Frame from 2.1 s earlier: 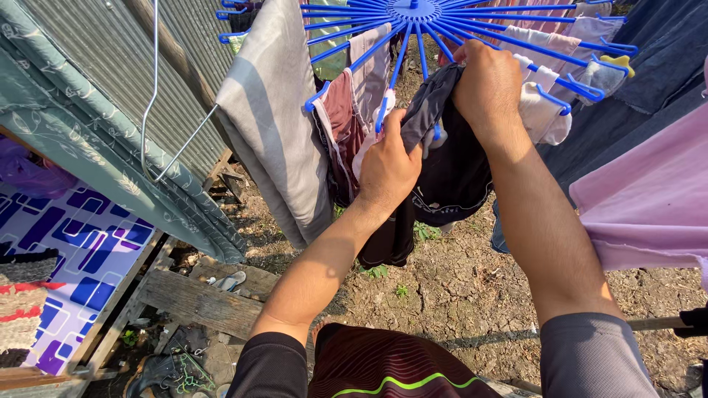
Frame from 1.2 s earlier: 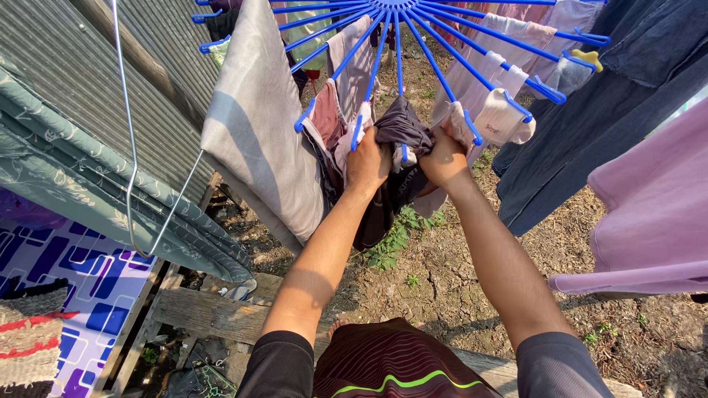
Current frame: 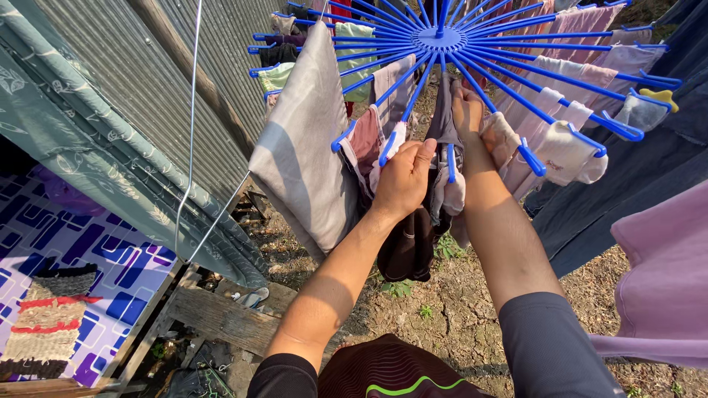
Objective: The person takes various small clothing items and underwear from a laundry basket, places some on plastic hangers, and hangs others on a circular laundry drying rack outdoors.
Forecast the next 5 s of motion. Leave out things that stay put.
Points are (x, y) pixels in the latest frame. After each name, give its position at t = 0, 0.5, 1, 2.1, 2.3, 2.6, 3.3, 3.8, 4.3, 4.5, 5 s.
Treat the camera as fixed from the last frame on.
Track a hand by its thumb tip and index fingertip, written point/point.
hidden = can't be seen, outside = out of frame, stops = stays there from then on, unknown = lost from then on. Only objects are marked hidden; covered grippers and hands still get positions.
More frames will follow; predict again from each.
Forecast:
dark grey and black underwear: (441, 127) (437, 130) (433, 134) (441, 142) stops
dark brown underwear with lettered waistband: (407, 245) (410, 229) (396, 256) (431, 309) (446, 298) (509, 292) (501, 313) (419, 297) (328, 309) (294, 322) (213, 230)
left hand: (432, 144)/(428, 157) (441, 141)/(432, 149) (423, 188)/(417, 187) (463, 250)/(457, 245) (469, 282)/(448, 269) (525, 249)/(515, 259) (532, 290)/(525, 281) (371, 285)/(360, 280) (294, 298)/(315, 291) (276, 284)/(289, 281) (210, 173)/(225, 161)
right hand: (455, 81)/(451, 87) (445, 88)/(442, 103) (459, 99)/(440, 103) (450, 274)/(444, 262) (473, 261)/(469, 256) (543, 240)/(534, 234) (540, 303)/(528, 275) (431, 268)/(422, 261) (348, 325)/(320, 293) (296, 306)/(279, 296) (208, 255)/(211, 239)

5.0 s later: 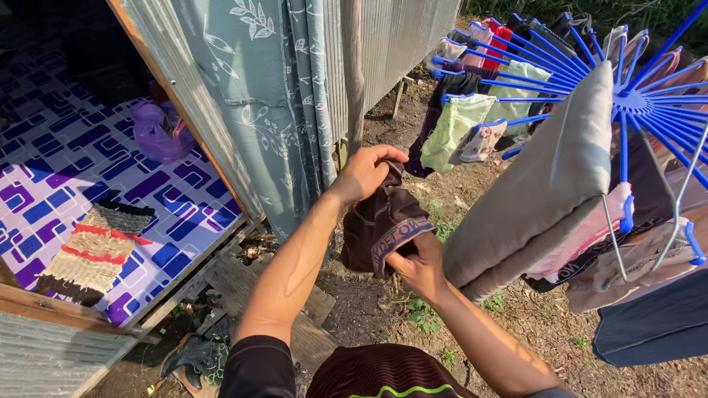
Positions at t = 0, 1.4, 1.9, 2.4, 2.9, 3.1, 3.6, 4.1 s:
dark brown underwear with lettered waistband: (382, 223) (474, 139) (520, 130) (510, 134) (508, 137) (503, 132) (493, 127) (514, 142)
left hand: (386, 167)/(403, 160) (545, 99)/(553, 99) (590, 78)/(599, 75) (552, 112)/(554, 102) (503, 141)/(493, 135) (503, 131)/(497, 122) (489, 125)/(480, 119) (504, 137)/(519, 117)
right hand: (381, 247)/(390, 233) (402, 137)/(423, 122) (455, 128)/(475, 119) (453, 138)/(465, 127) (453, 140)/(463, 129) (450, 142)/(463, 130) (428, 162)/(465, 145) (536, 262)/(585, 279)

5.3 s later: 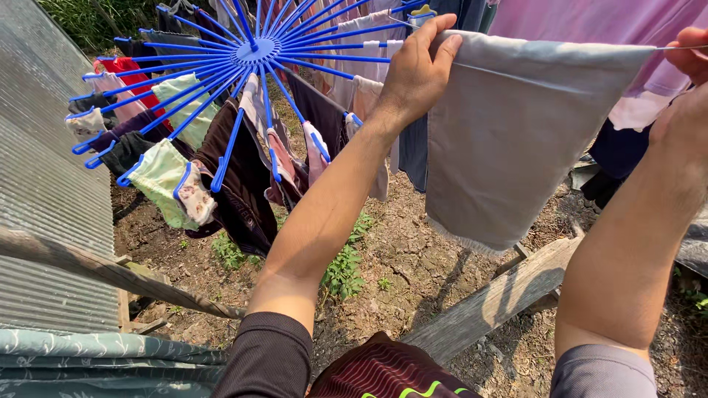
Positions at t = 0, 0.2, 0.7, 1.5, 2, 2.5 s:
light grey cloth on a wire hanger: (520, 127) (499, 100) (352, 230) hidden hidden hidden
left hand: (453, 39)/(449, 15) (433, 89)/(413, 44) (193, 292)/(181, 277) outside outside outside
right hand: (706, 73)/(667, 73) (633, 114)/(610, 108) (241, 254)/(219, 241) outside outside outside

